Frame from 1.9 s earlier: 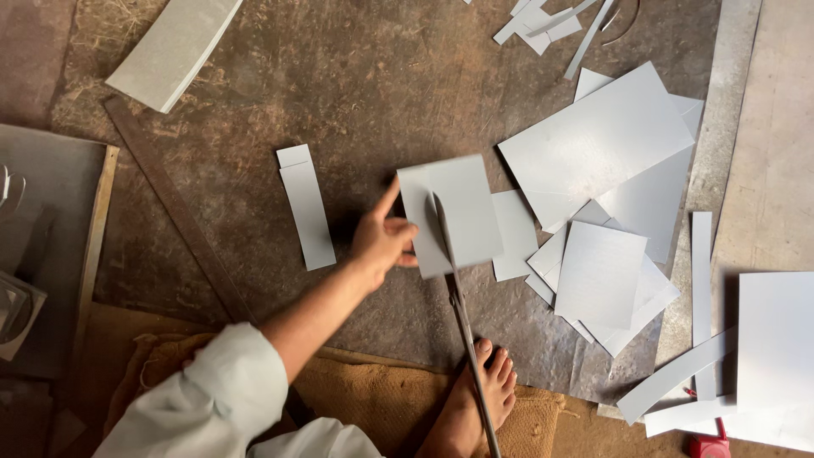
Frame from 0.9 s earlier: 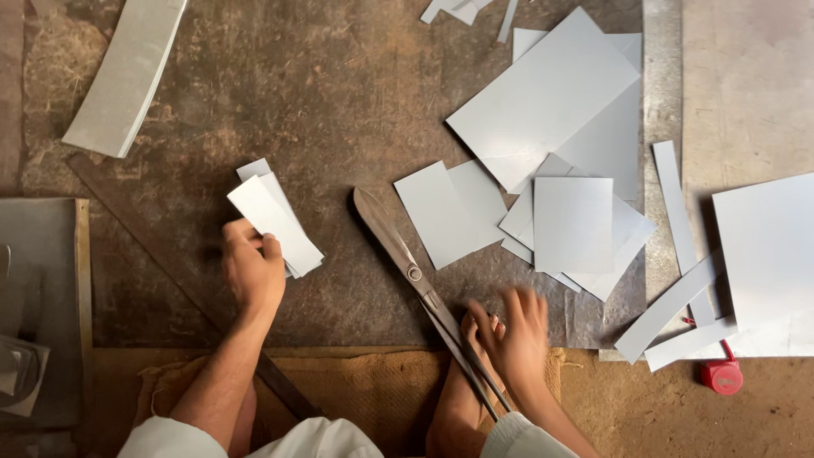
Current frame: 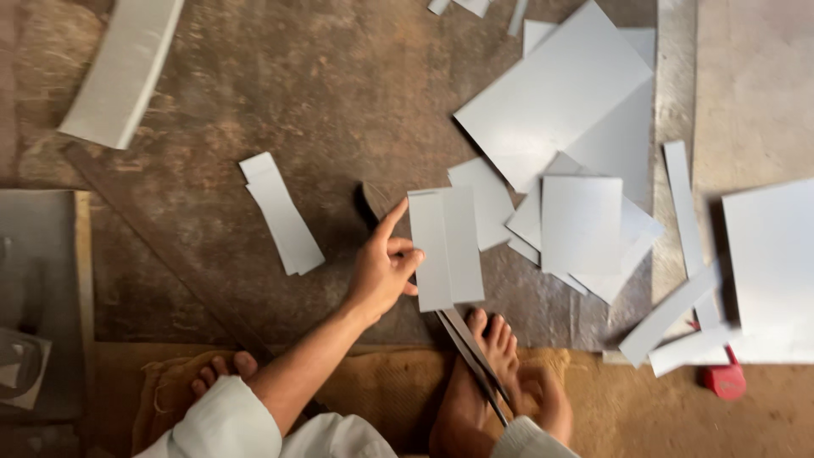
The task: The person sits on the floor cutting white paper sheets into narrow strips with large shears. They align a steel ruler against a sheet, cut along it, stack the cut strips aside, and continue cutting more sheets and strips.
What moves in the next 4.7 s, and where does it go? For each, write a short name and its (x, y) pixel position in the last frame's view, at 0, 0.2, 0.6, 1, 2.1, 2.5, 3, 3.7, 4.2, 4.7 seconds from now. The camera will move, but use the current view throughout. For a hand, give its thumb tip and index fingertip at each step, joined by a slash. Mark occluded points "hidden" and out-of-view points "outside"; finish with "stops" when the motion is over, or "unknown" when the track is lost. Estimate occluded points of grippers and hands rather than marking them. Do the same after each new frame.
large metal shears: (430, 286) (418, 271) (421, 277) (417, 287) (430, 277) (443, 291) (455, 332) stops
white template strip: (430, 252) (384, 178) (361, 158) (380, 190) (398, 226) (405, 247) (271, 225) (403, 259) (426, 283) (409, 275)
white sheet: (463, 244) (416, 168) (390, 143) (411, 175) (431, 211) (436, 232) (431, 230) (430, 264) (430, 282) (443, 272)
left hand: (421, 252)/(401, 196) (373, 184)/(349, 130) (352, 164)/(325, 115) (373, 197)/(348, 152) (390, 229)/(366, 189) (393, 252)/(367, 209) (266, 236)/(247, 223) (400, 268)/(389, 217) (410, 288)/(409, 234) (408, 278)/(392, 231)
right hand: (484, 314)/(495, 313) (475, 327)/(484, 320) (481, 317)/(497, 317) (474, 329)/(478, 334) (473, 344)/(478, 327) (472, 338)/(479, 323) (468, 280)/(490, 272) (442, 303)/(450, 275) (427, 298)/(443, 259) (447, 286)/(456, 256)

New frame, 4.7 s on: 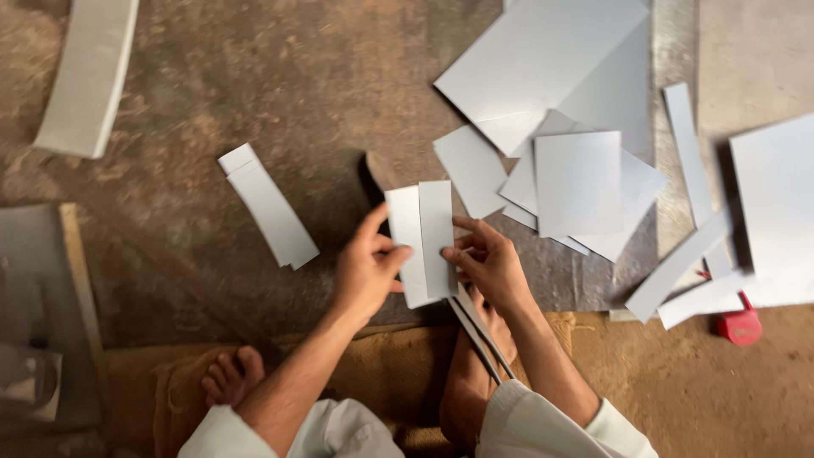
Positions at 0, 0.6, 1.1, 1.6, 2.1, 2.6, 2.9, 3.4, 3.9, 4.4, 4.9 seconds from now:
large metal shears: (460, 305) (460, 305) (460, 305) (460, 305) (445, 251) (444, 253) (445, 254) (455, 259) (440, 252) (426, 245) (426, 245)
white template strip: (406, 247) (411, 227) (478, 248) (353, 145) (368, 137) (385, 161) (386, 163) (408, 209) (356, 203) (349, 194) (447, 229)
white sheet: (438, 239) (462, 254) stops
white sheet: (577, 183) (576, 187) (525, 249) (398, 120) (407, 115) (425, 138) (424, 142) (454, 185) (444, 190) (442, 187) (482, 222)
left hand: (405, 250)/(384, 204) (403, 240)/(374, 190) (466, 255)/(457, 197) (352, 162)/(319, 106) (361, 151)/(332, 98) (379, 172)/(352, 125) (378, 174)/(353, 129) (402, 221)/(377, 178) (348, 216)/(325, 186) (321, 209)/(326, 186) (445, 234)/(406, 179)
right hand: (446, 254)/(453, 224) (555, 233)/(641, 214) (559, 295)/(554, 287) (477, 302)/(483, 283) (484, 301)/(488, 285) (482, 302)/(485, 291) (482, 307)/(487, 287) (485, 306)/(488, 285) (482, 309)/(484, 291) (446, 226)/(490, 214) (501, 267)/(508, 267)

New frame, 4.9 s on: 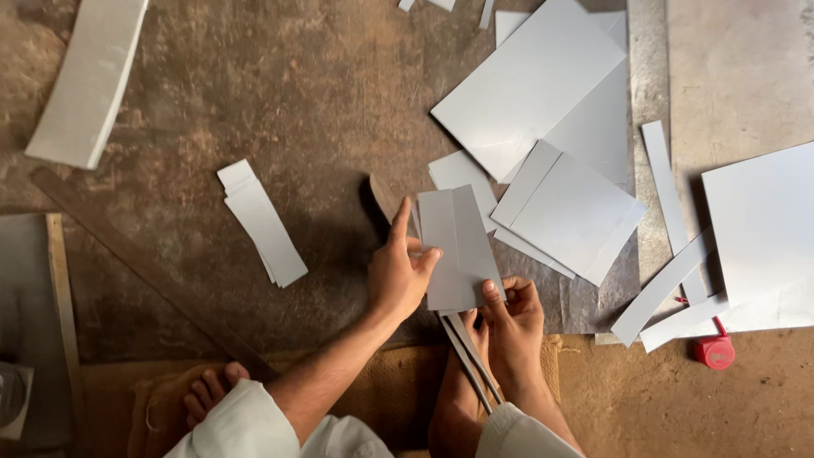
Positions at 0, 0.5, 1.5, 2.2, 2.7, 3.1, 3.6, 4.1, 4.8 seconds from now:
large metal shears: (452, 324) (429, 272) (432, 272) (443, 279) (434, 286) (445, 292) stops
white template strip: (440, 251) (401, 206) (375, 174) (404, 223) (377, 226) (262, 242) (234, 231) (401, 251) (463, 284)
white sheet: (474, 246) (430, 197) (401, 163) (436, 209) (440, 222) stops
left hand: (438, 255)/(402, 201) (393, 213)/(370, 161) (366, 183)/(342, 138) (396, 231)/(374, 187) (366, 230)/(346, 195) (247, 244)/(235, 225) (222, 234)/(208, 222) (396, 247)/(396, 233) (453, 276)/(459, 264)
right hand: (491, 290)/(498, 290) (476, 329)/(479, 313) (470, 332)/(471, 319) (471, 331)/(473, 318) (469, 328)/(470, 310) (553, 281)/(606, 279) (527, 249)/(601, 248) (551, 251)/(622, 201) (593, 280)/(608, 256)

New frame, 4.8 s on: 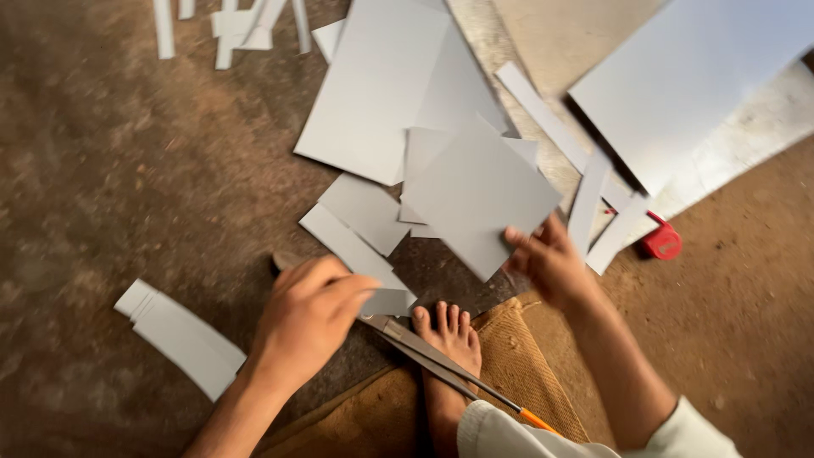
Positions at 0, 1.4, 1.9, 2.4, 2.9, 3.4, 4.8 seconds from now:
large metal shears: (382, 324) (356, 316) (341, 325) (319, 333) (323, 329) (319, 332) (258, 356)
white template strip: (382, 302) (192, 199) (289, 251) (295, 248) (334, 280) (322, 288) (325, 218)
white sheet: (481, 197) (225, 158) (315, 214) (322, 211) (367, 238) (361, 248) (371, 243)
left hand: (368, 299)/(369, 285) (198, 206)/(134, 169) (285, 266)/(243, 234) (291, 264)/(251, 235) (328, 293)/(291, 260) (315, 306)/(276, 275) (338, 226)/(315, 217)
right hand: (511, 234)/(520, 203) (433, 324)/(432, 305) (432, 323)/(431, 303) (425, 324)/(427, 313) (427, 321)/(428, 304) (430, 323)/(428, 301) (384, 294)/(415, 245)

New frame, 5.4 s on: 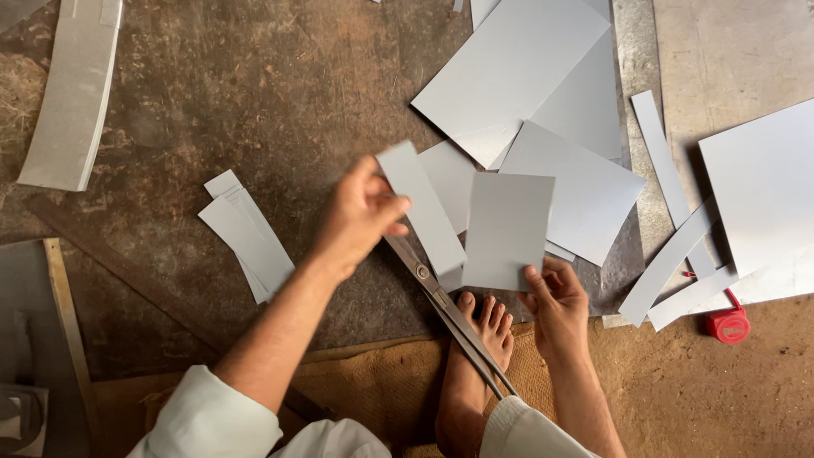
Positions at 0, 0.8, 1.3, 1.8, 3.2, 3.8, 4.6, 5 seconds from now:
large metal shears: (424, 272) (424, 272) (390, 265) (353, 261) (387, 262) (406, 304) stops
white template strip: (421, 207) (416, 248) (325, 141) (369, 186) (366, 230) (336, 245) (339, 246) (421, 261)
white sheet: (507, 232) (442, 241) (349, 124) (395, 167) (421, 213) (418, 208) (436, 244) (430, 254)
white cut strip: hidden hidden hidden hidden (350, 227) (330, 249) (322, 252) (305, 242)
left hand: (404, 196)/(398, 161) (404, 247)/(383, 196) (319, 140)/(289, 96) (360, 186)/(334, 149) (357, 232)/(337, 208) (322, 242)/(305, 223) (325, 245)/(302, 208) (410, 259)/(391, 216)
right hand: (532, 275)/(531, 268) (485, 312)/(486, 293) (472, 309)/(478, 301) (468, 310)/(472, 303) (471, 318)/(477, 300) (438, 252)/(462, 248) (461, 280)/(462, 264) (451, 289)/(454, 269)

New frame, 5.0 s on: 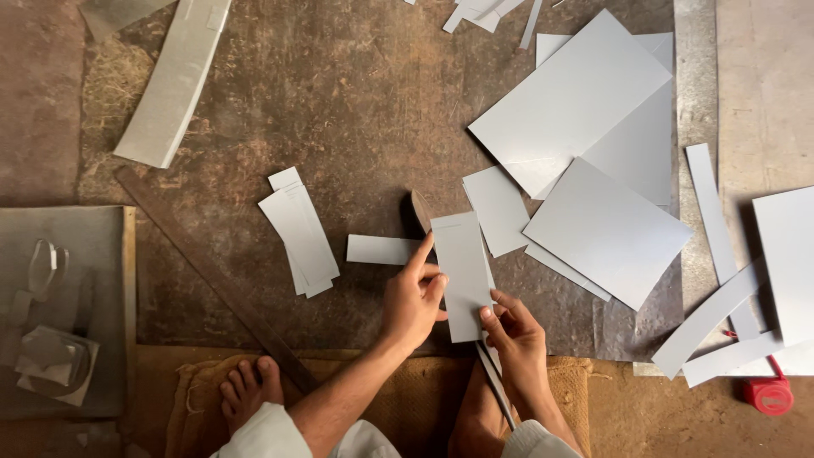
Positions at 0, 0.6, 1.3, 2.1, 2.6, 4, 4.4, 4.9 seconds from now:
large metal shears: (486, 356) (476, 287) (466, 280) (477, 298) (465, 284) stops
white template strip: (458, 280) (386, 148) (423, 194) (441, 241) (414, 261) (461, 202) (453, 73) (473, 229)
white sheet: (469, 275) (395, 143) (432, 189) (446, 238) (417, 261) (478, 192) (474, 36) (481, 216)
white cut strip: (382, 249) (382, 249) (382, 249) (382, 249) (382, 249) (508, 188) (531, 27) (559, 225)
left hand: (448, 277)/(435, 233) (376, 150)/(358, 105) (410, 197)/(396, 160) (429, 240)/(415, 205) (402, 261)/(406, 221) (462, 214)/(461, 187) (480, 80)/(464, 57) (496, 272)/(476, 220)
right hand: (484, 312)/(488, 293) (503, 321)/(527, 326) (500, 342)/(504, 324) (497, 351)/(501, 334) (496, 349)/(498, 329) (504, 293)/(510, 291) (549, 281)/(548, 271) (458, 307)/(480, 266)

